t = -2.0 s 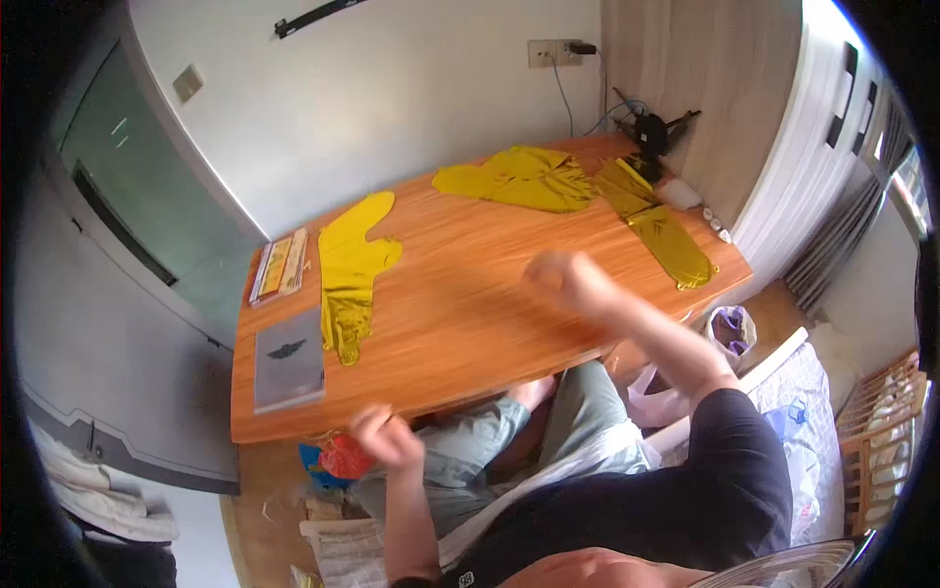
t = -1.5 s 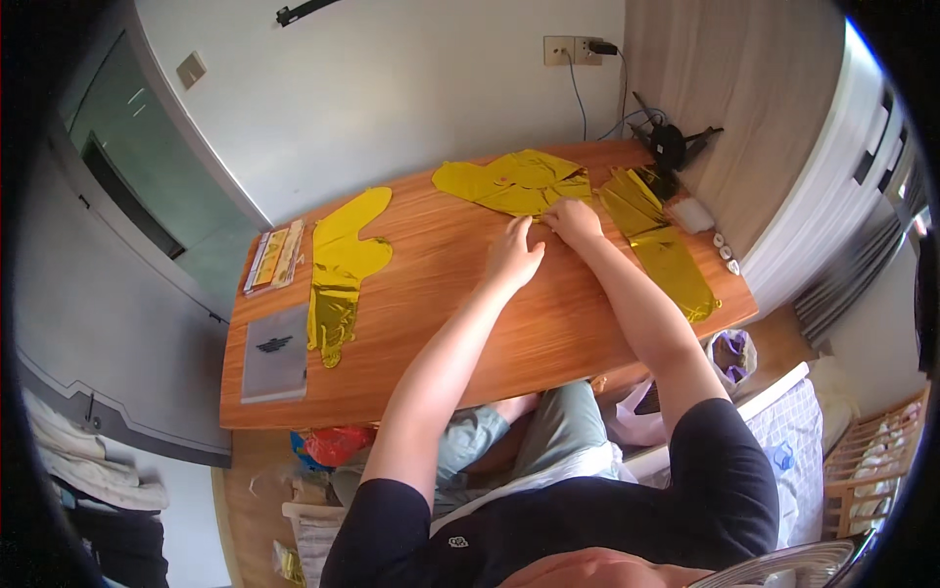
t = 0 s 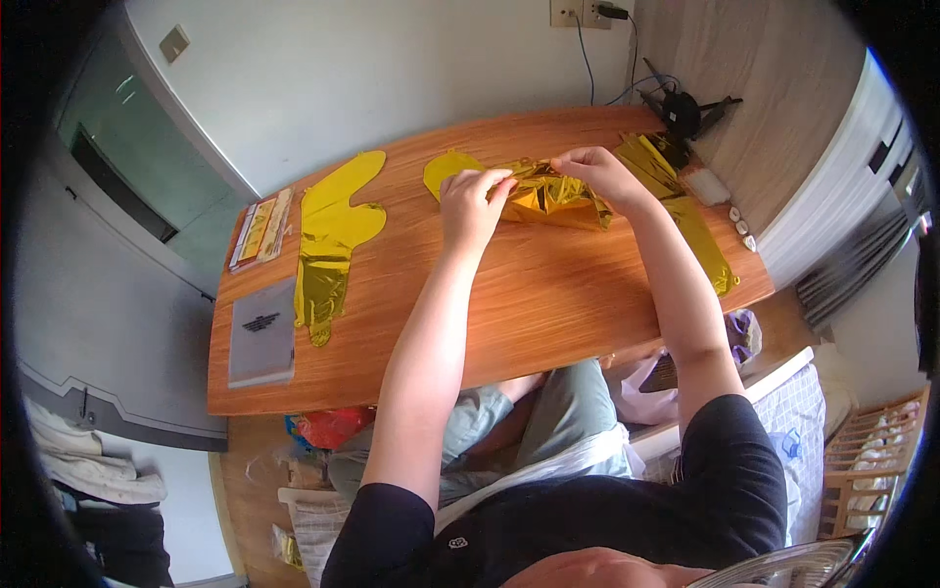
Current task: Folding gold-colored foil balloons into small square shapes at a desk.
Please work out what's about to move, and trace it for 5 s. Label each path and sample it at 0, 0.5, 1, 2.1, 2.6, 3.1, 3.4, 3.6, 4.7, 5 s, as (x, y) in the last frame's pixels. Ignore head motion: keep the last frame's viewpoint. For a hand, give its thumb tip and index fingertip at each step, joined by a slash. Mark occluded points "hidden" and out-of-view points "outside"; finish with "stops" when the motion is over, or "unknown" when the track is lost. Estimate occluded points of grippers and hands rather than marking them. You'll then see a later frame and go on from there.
gold foil letter A balloon: (540, 191) (543, 181) (547, 180) (547, 176) (558, 198) (557, 210) (561, 179) (550, 171) (499, 161) (490, 162)
left hand: (513, 181)/(506, 176) (520, 183)/(510, 180) (524, 188)/(523, 182) (532, 204)/(550, 185) (535, 204)/(549, 189) (536, 203)/(543, 193) (546, 207)/(544, 202) (559, 222)/(555, 215) (502, 191)/(512, 180) (468, 173)/(464, 165)
right hand: (552, 164)/(549, 169) (561, 158)/(561, 162) (564, 159)/(568, 163) (553, 191)/(560, 185) (558, 176)/(558, 179) (557, 197)/(553, 184) (568, 159)/(567, 151) (573, 151)/(569, 142) (534, 181)/(527, 170) (536, 179)/(531, 166)

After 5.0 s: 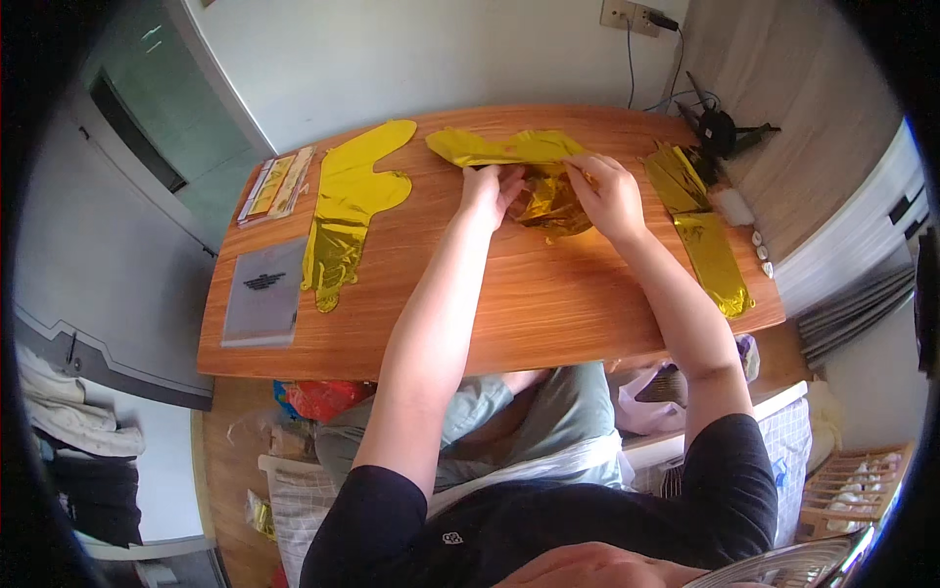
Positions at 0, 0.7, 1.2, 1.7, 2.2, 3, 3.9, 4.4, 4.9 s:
gold foil letter A balloon: (526, 147) (524, 150) (572, 144) (582, 118) (586, 99) (709, 88) (841, 147) (830, 328) (742, 426)
gold foil letter A balloon stack: (552, 209) (552, 209) (530, 190) (523, 167) (539, 163) (571, 203) (556, 198) (565, 159) (557, 143)
left hand: (500, 156)/(496, 147) (453, 158)/(424, 134) (538, 198)/(473, 139) (513, 192)/(477, 147) (507, 194)/(480, 145) (536, 199)/(487, 157) (523, 200)/(469, 161) (536, 148)/(488, 116) (605, 479)/(631, 373)
right hand: (573, 171)/(569, 157) (604, 140)/(602, 133) (629, 124)/(639, 121) (636, 80)/(646, 79) (649, 50)/(655, 55) (772, 41)/(782, 52) unknown

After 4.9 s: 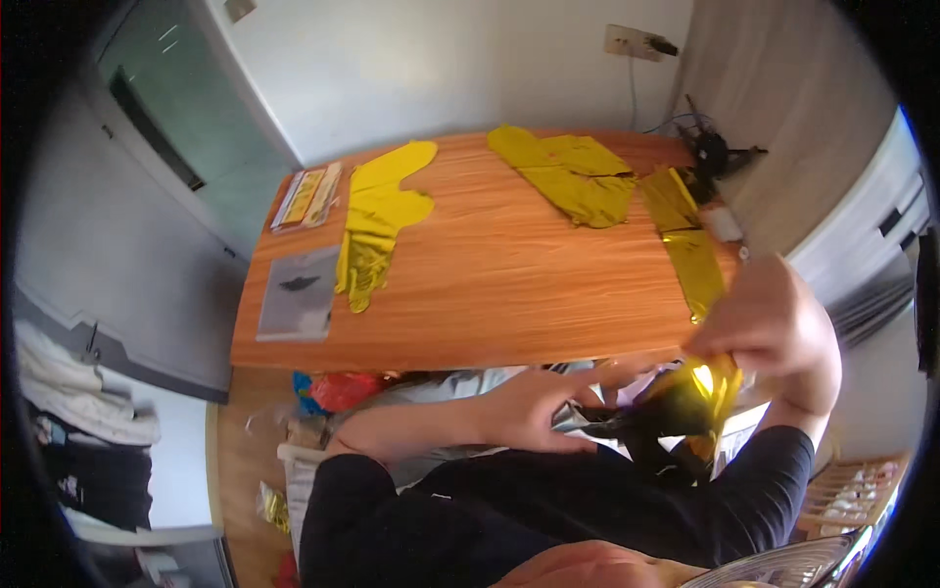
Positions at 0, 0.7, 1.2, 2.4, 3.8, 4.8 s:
gold foil letter A balloon: (693, 409) (483, 281) (496, 280) (496, 280) (496, 280) (545, 282)
gold foil letter F balloon: (379, 215) (379, 215) (379, 215) (381, 214) (553, 61) (495, 274)
left hand: (591, 454)/(617, 369) (430, 265)/(413, 237) (364, 287)/(351, 272) (370, 303)/(350, 283) (369, 299)/(358, 282) (424, 332)/(420, 311)
right hand: (709, 366)/(698, 348) (542, 296)/(542, 276) (593, 218)/(596, 207) (367, 269)/(373, 266) (550, 132)/(542, 122) (513, 374)/(499, 365)

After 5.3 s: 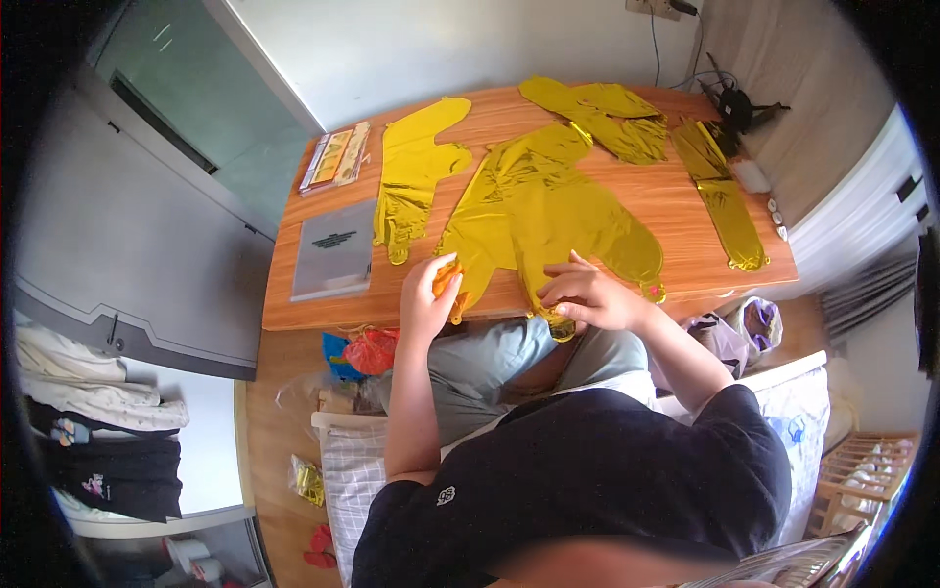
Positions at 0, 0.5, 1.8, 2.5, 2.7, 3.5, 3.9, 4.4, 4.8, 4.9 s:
gold foil letter F balloon: (543, 218) (576, 205) stops
long gold foil letter balloon: (720, 191) (720, 191) (724, 198) (725, 198) (726, 198) (725, 194) (724, 192) (727, 194) (731, 204) (731, 207)
left hand: (456, 276)/(451, 257) (444, 264)/(443, 249) (719, 227)/(721, 224) (723, 232)/(722, 224) (724, 260)/(727, 246) (725, 241)/(721, 233) (722, 233)/(724, 223) (724, 220)/(723, 214) (726, 240)/(734, 205) (727, 242)/(736, 203)
right hand: (558, 313)/(550, 304) (692, 230)/(690, 222) (747, 240)/(747, 241) (748, 231)/(746, 236) (745, 231)/(745, 238) (743, 260)/(744, 253) (742, 242)/(742, 246) (747, 235)/(750, 233) (749, 224)/(747, 217) (752, 218)/(749, 210)

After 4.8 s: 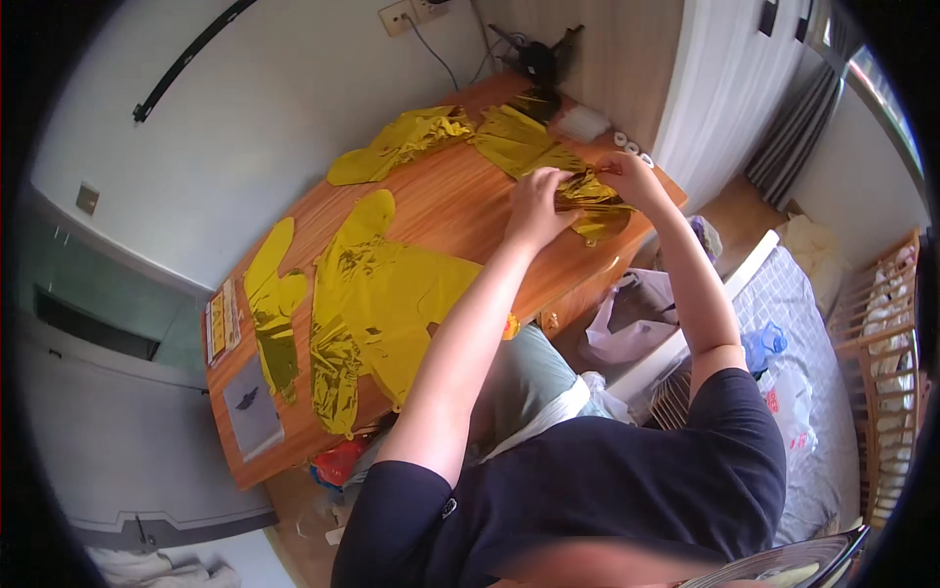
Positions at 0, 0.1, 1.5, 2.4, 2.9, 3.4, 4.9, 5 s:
gold foil letter A balloon stack: (404, 143) (404, 143) (404, 143) (404, 143) (386, 154) (426, 132) (408, 147) (408, 147)
long gold foil letter balloon: (566, 169) (566, 173) (429, 195) (466, 289) (468, 288) (457, 291) (407, 311) (422, 306)
long gold foil letter balloon stack: hidden hidden (541, 187) (551, 149) (492, 146) (519, 146) (492, 167) (492, 167)
left hand: (578, 209)/(566, 170) (581, 211)/(567, 167) (339, 167)/(394, 143) (473, 328)/(459, 291) (475, 328)/(462, 290) (464, 322)/(449, 286) (382, 343)/(369, 317) (382, 344)/(369, 320)
right hand: (597, 176)/(593, 169) (597, 168)/(591, 161) (524, 324)/(496, 317) (495, 139)/(502, 140) (428, 171)/(429, 155) (443, 175)/(443, 158) (357, 212)/(338, 202) (372, 231)/(363, 217)

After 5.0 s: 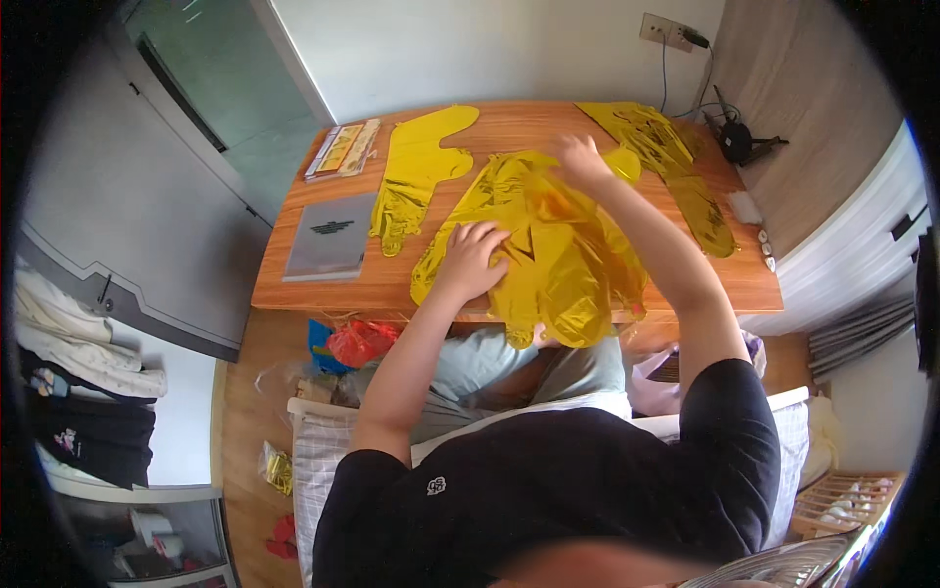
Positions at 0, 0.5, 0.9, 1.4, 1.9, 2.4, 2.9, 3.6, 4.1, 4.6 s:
long gold foil letter balloon: (573, 250) (546, 244) (538, 244) (529, 237) (528, 236) (522, 249) stops
small white packet: hidden hidden hidden hidden hidden hidden hidden (432, 539) (352, 524) (358, 527)
left hand: (506, 260)/(507, 233) (502, 260)/(494, 216) (500, 250)/(490, 213) (500, 255)/(496, 227) (498, 236)/(492, 209) (373, 252)/(375, 240) (405, 544)/(394, 543) (427, 549)/(407, 536) (352, 519)/(334, 524) (347, 533)/(339, 531)
right hand: (551, 168)/(550, 152) (513, 213)/(513, 183) (508, 206)/(510, 181) (553, 230)/(554, 213) (555, 232)/(555, 212) (562, 225)/(558, 207) (647, 148)/(641, 146) (645, 150)/(642, 142) (646, 167)/(644, 159) (641, 171)/(634, 175)

